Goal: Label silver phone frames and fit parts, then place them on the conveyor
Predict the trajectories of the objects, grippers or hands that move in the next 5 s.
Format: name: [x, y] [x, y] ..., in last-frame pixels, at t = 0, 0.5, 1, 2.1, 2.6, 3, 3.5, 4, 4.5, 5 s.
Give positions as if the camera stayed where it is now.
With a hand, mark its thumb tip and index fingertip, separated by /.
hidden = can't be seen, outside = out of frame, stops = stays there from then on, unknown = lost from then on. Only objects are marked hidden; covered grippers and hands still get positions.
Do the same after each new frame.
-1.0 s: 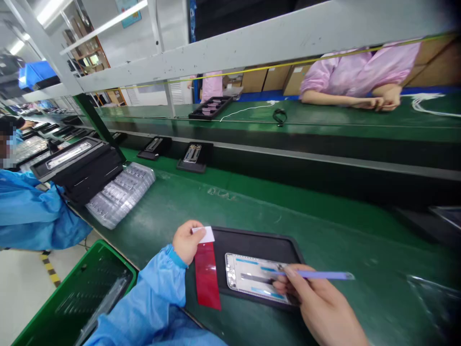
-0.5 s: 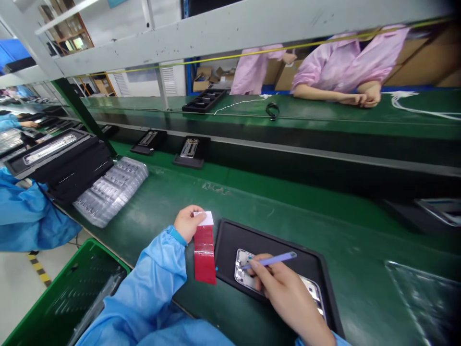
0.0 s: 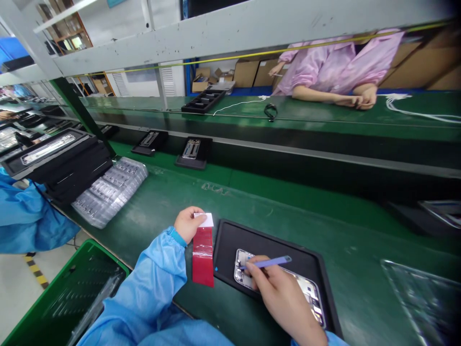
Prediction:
red label backing sheet: [203, 250] [191, 232] [188, 219] stops
purple tweezers: [267, 262] [403, 335] outside [328, 318] [315, 311] [307, 307] [299, 303] [299, 297] [308, 291] [317, 285]
thin silver strip part: hidden hidden hidden hidden [298, 316] [289, 310] [279, 278] [279, 277] [280, 279] [285, 280]
left hand: [206, 216]/[204, 216] [194, 203]/[192, 201] [220, 234]/[219, 226] [305, 317]/[296, 308] [303, 322]/[301, 316] [289, 313]/[296, 300] [269, 278]/[274, 263] [269, 279]/[273, 263] stops
right hand: [249, 263]/[247, 266] [377, 314]/[356, 297] outside [301, 310]/[295, 310] unknown

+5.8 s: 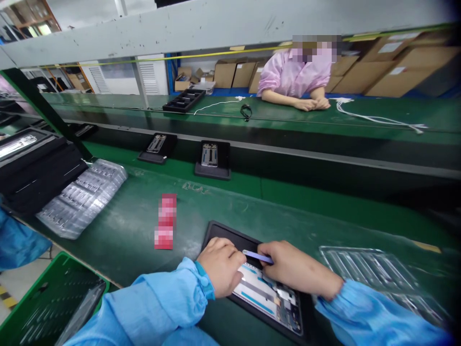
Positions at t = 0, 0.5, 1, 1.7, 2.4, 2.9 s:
purple tweezers: [259, 257] [255, 266] [320, 278] [298, 286] [297, 278] [300, 279]
right hand: [274, 266]/[271, 270] [272, 272]/[262, 272] [302, 274]/[288, 269] [279, 281]/[274, 276] [278, 276]/[275, 277] [284, 278]/[280, 277]

